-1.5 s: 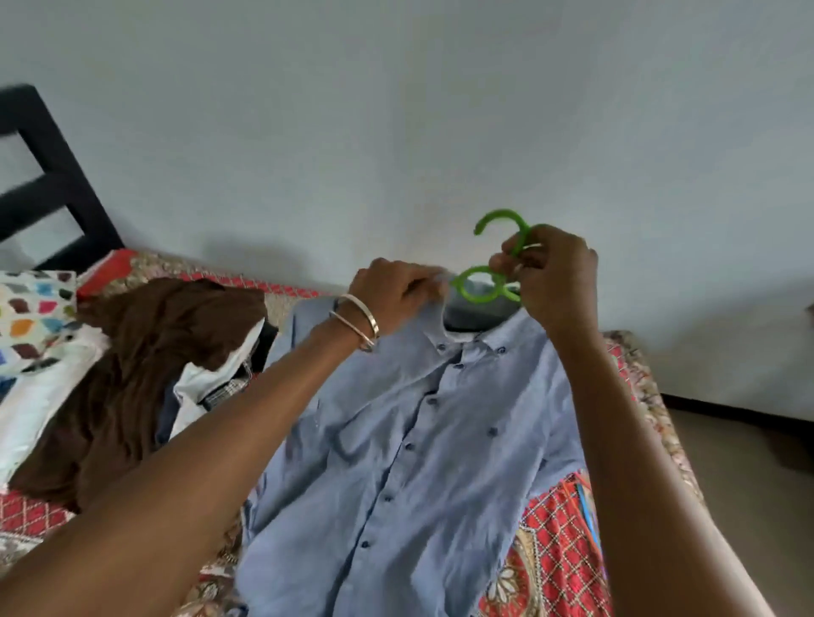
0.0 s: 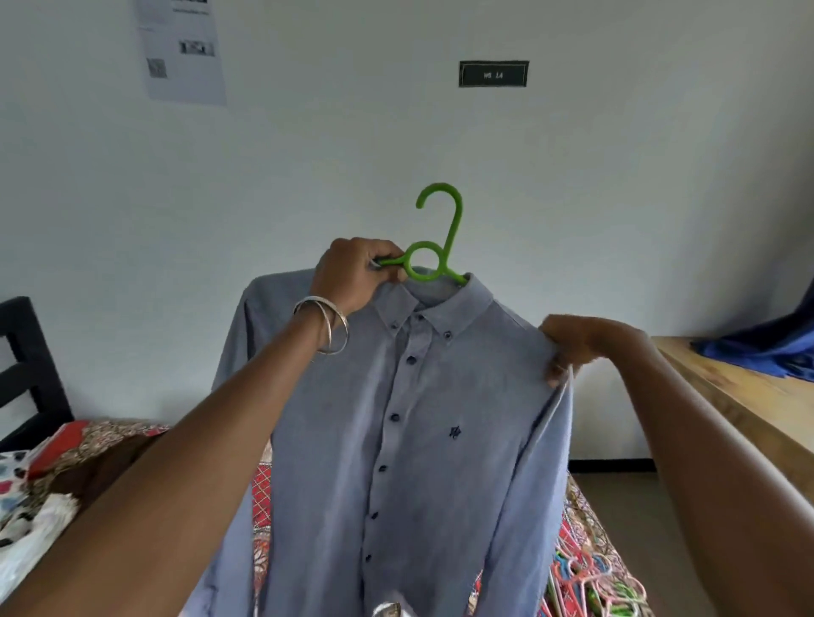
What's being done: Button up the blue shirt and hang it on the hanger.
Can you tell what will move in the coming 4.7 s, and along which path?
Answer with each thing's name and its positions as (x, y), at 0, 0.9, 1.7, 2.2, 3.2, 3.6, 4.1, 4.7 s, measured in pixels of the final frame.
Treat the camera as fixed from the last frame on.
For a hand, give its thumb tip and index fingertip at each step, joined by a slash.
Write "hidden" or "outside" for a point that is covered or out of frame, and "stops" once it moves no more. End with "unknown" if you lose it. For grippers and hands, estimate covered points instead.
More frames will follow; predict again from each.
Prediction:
blue button-up shirt: (394, 445) (589, 554) hidden hidden hidden hidden hidden hidden
green plastic hanger: (427, 262) outside hidden hidden hidden hidden hidden hidden
left hand: (407, 274)/(407, 262) outside/(776, 141) unknown

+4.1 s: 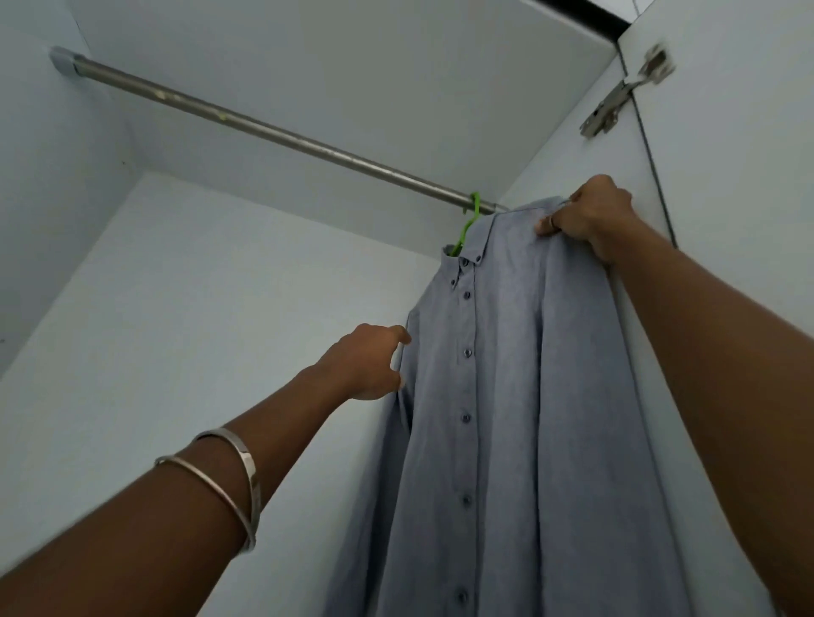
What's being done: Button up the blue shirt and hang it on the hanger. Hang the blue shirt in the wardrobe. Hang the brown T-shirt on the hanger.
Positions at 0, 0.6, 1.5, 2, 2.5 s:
blue button-up shirt: (502, 420) (562, 581) hidden hidden hidden
green plastic hanger: (471, 223) (509, 151) hidden hidden hidden
left hand: (404, 377)/(407, 331) (360, 614)/(385, 482) unknown
right hand: (526, 227)/(570, 207) (633, 415)/(678, 380) unknown

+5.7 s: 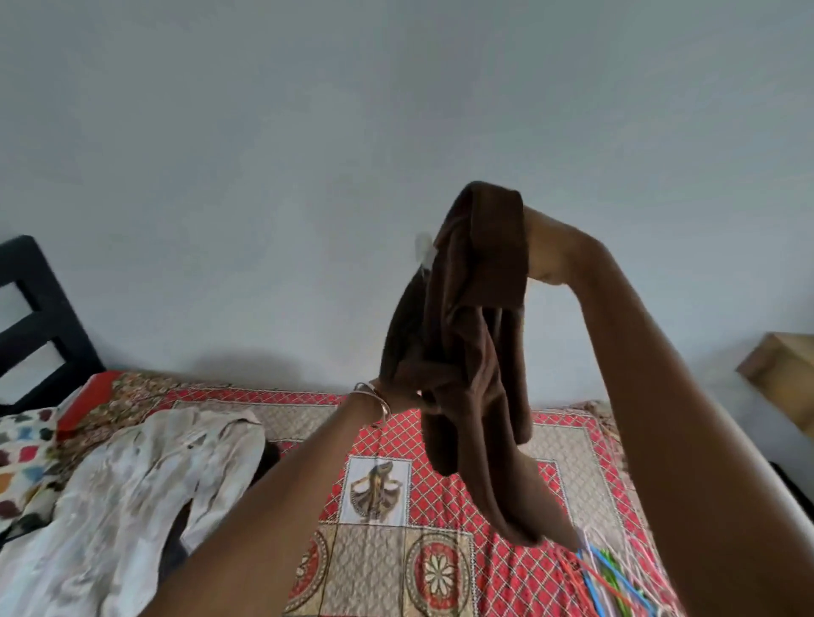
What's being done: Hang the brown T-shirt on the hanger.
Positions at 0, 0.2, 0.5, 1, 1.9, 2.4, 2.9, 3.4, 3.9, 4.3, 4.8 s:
brown polo T-shirt: hidden (486, 384) (457, 406) (467, 435) (448, 530) (426, 607) (416, 563) (414, 570) outside (409, 611) (411, 584)

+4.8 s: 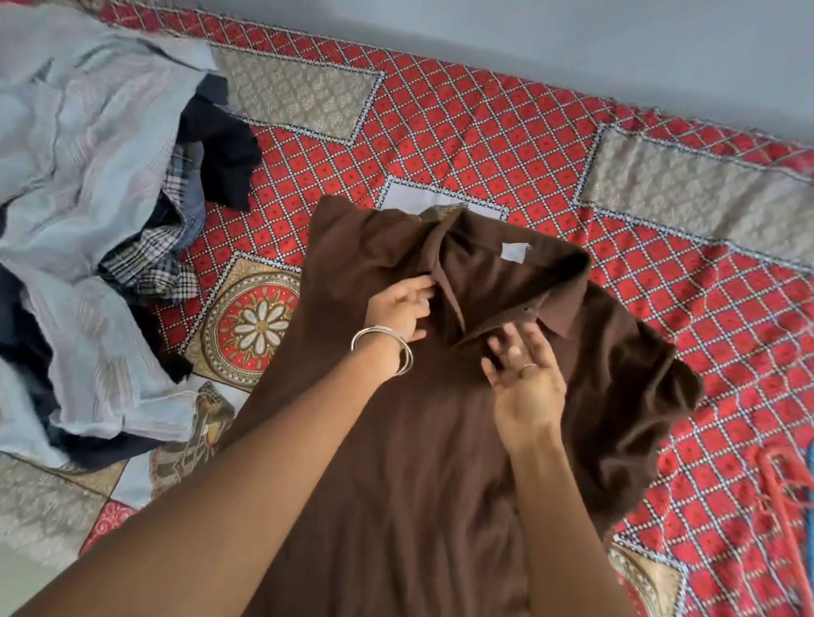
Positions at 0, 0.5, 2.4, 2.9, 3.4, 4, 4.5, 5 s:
brown polo T-shirt: (439, 426) (443, 461) (443, 461) (441, 424) (445, 429) (447, 419) (452, 420) (449, 429)
red plastic hanger: (786, 496) (786, 496) (568, 273) (532, 165) (539, 257) (547, 256) (516, 230) (515, 235)
left hand: (426, 306)/(436, 284) (461, 388)/(476, 383) (462, 267)/(465, 265) (429, 244)/(417, 236) (400, 240)/(396, 242) (452, 190)/(442, 199) (460, 216)/(458, 209) (469, 310)/(470, 306)
right hand: (507, 353)/(517, 324) (560, 463)/(564, 446) (596, 298)/(610, 282) (544, 187)/(560, 176) (577, 262)/(578, 256) (560, 257)/(569, 229) (583, 197)/(616, 179) (479, 299)/(484, 325)

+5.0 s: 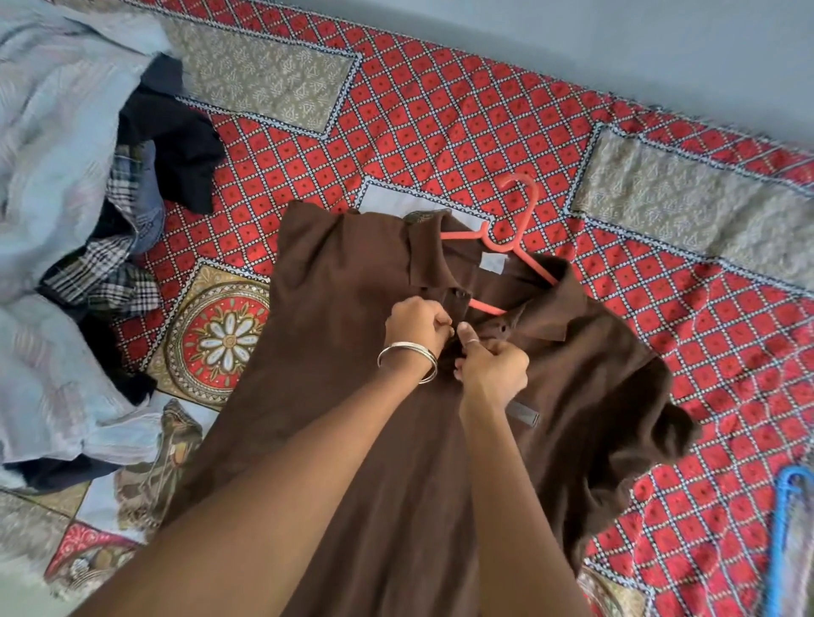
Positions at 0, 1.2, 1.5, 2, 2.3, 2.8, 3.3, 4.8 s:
left hand: (448, 328)/(449, 323) (451, 327)/(450, 329) (443, 328)/(444, 335) (454, 326)/(451, 330) (443, 327)/(446, 318) (436, 305)/(441, 283) (480, 284)/(468, 279) (473, 289)/(484, 262)
right hand: (459, 319)/(463, 347) (470, 348)/(469, 340) (459, 346)/(460, 334) (455, 346)/(458, 337) (457, 342)/(460, 336) (486, 327)/(489, 338) (480, 305)/(485, 314) (476, 301)/(477, 303)

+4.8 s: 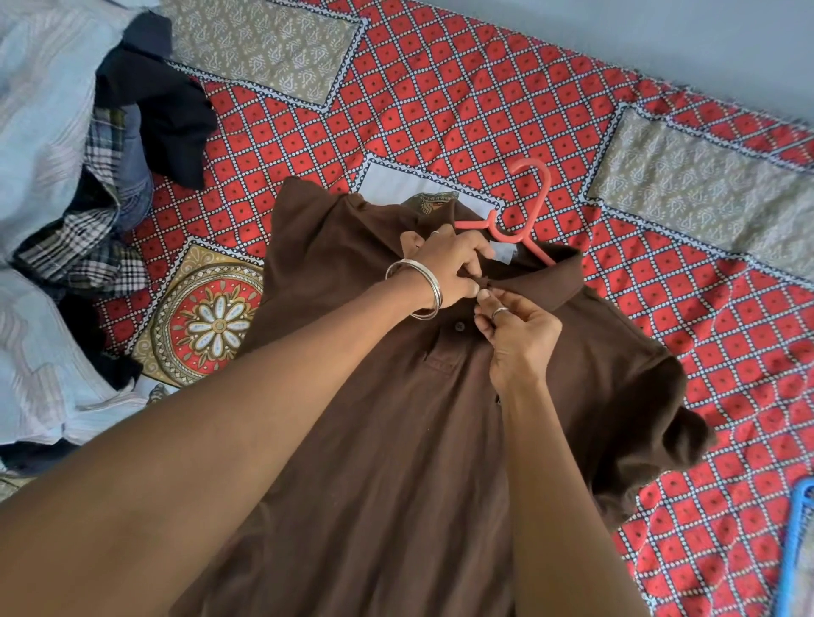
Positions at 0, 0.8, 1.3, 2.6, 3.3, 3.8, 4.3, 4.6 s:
brown polo T-shirt: (420, 439) (424, 422) (412, 420) (423, 417) hidden hidden hidden hidden
red plastic hanger: (506, 237) (506, 237) (502, 235) (527, 217) hidden hidden hidden hidden
left hand: (479, 279)/(492, 249) (471, 265)/(502, 251) (366, 229)/(369, 204) (431, 185)/(431, 182) unknown
right hand: (481, 291)/(482, 293) (485, 291)/(502, 293) (529, 231)/(537, 212) (545, 206)/(558, 201) unknown

